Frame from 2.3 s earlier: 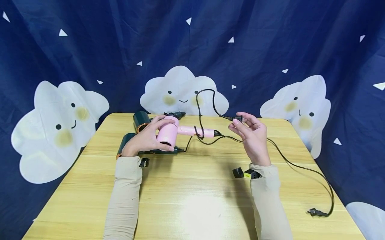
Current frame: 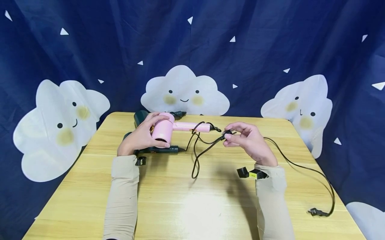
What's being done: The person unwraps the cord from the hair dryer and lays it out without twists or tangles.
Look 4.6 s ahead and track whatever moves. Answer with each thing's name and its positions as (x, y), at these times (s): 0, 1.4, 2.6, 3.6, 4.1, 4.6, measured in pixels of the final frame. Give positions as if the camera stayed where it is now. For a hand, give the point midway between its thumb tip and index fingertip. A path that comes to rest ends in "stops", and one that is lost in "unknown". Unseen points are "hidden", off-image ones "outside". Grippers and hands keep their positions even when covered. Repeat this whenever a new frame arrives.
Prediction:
pink hair dryer with black cord: (169, 127) (170, 127) (179, 133) (176, 127) (174, 125) (169, 121)
left hand: (168, 132) (169, 133) (179, 139) (175, 133) (172, 131) (167, 128)
right hand: (224, 134) (231, 129) (219, 128) (194, 164) (181, 187) (184, 211)

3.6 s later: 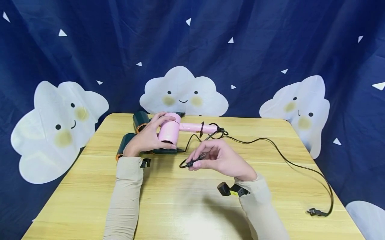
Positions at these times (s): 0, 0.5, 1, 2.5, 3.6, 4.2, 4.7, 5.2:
pink hair dryer with black cord: (175, 128) (173, 126) (168, 122) (168, 121) (174, 126) (175, 127) (174, 130) (165, 125)
left hand: (174, 134) (171, 132) (166, 129) (165, 129) (172, 133) (173, 134) (172, 136) (163, 132)
right hand: (193, 165) (179, 187) (183, 211) (210, 148) (209, 148) (211, 144) (222, 129) (226, 121)

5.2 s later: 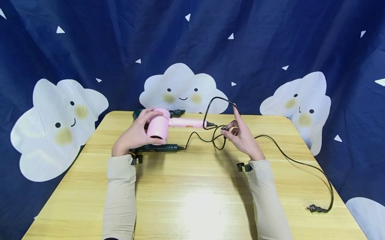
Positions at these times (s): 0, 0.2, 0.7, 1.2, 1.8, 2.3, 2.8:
pink hair dryer with black cord: (165, 123) (160, 120) (151, 111) (149, 110) (144, 115) (138, 131) (132, 155)
left hand: (162, 130) (157, 125) (147, 118) (144, 116) (137, 122) (131, 139) (126, 164)
right hand: (227, 118) (227, 119) (227, 124) (242, 135) (288, 133) (314, 141) (316, 165)

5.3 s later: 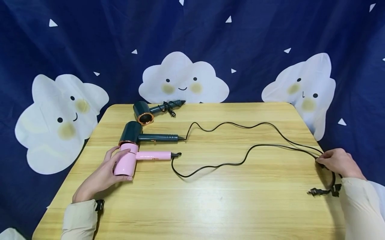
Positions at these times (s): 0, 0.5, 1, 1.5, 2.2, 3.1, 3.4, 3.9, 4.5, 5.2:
dark green hair dryer with black cord: (149, 111) (149, 111) (149, 111) (149, 111) (149, 111) (149, 112) (149, 112) (156, 113) (161, 115) (161, 116)
left hand: (128, 165) (130, 162) (129, 160) (112, 123) (126, 101) (137, 109) (141, 113) (149, 119) (156, 114) (153, 115)
right hand: (322, 161) (321, 161) (320, 158) (287, 123) (223, 102) (190, 106) (189, 106) (197, 105) (195, 111) (193, 113)

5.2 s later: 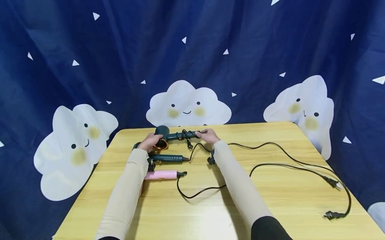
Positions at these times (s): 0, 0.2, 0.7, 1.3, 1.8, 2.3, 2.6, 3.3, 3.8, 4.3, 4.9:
dark green hair dryer with black cord: (167, 137) (170, 137) (172, 133) (177, 129) (185, 132) (187, 132) (187, 133) (183, 141) (182, 144) (182, 146) (183, 147)
left hand: (159, 136) (159, 135) (161, 130) (164, 126) (173, 128) (177, 129) (179, 131) (181, 140) (180, 142) (181, 145) (182, 146)
right hand: (197, 133) (198, 131) (203, 127) (213, 122) (223, 126) (228, 130) (228, 131) (221, 136) (220, 139) (222, 143) (225, 145)

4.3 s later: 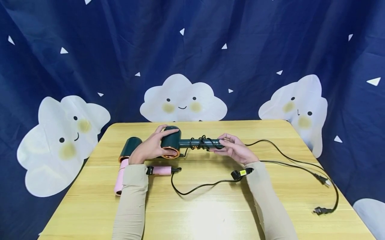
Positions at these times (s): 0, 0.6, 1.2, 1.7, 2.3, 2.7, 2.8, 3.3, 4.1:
right hand: (219, 140) (221, 142) (213, 150) (216, 146) (224, 135) (226, 132) (226, 131) (225, 129) (214, 137)

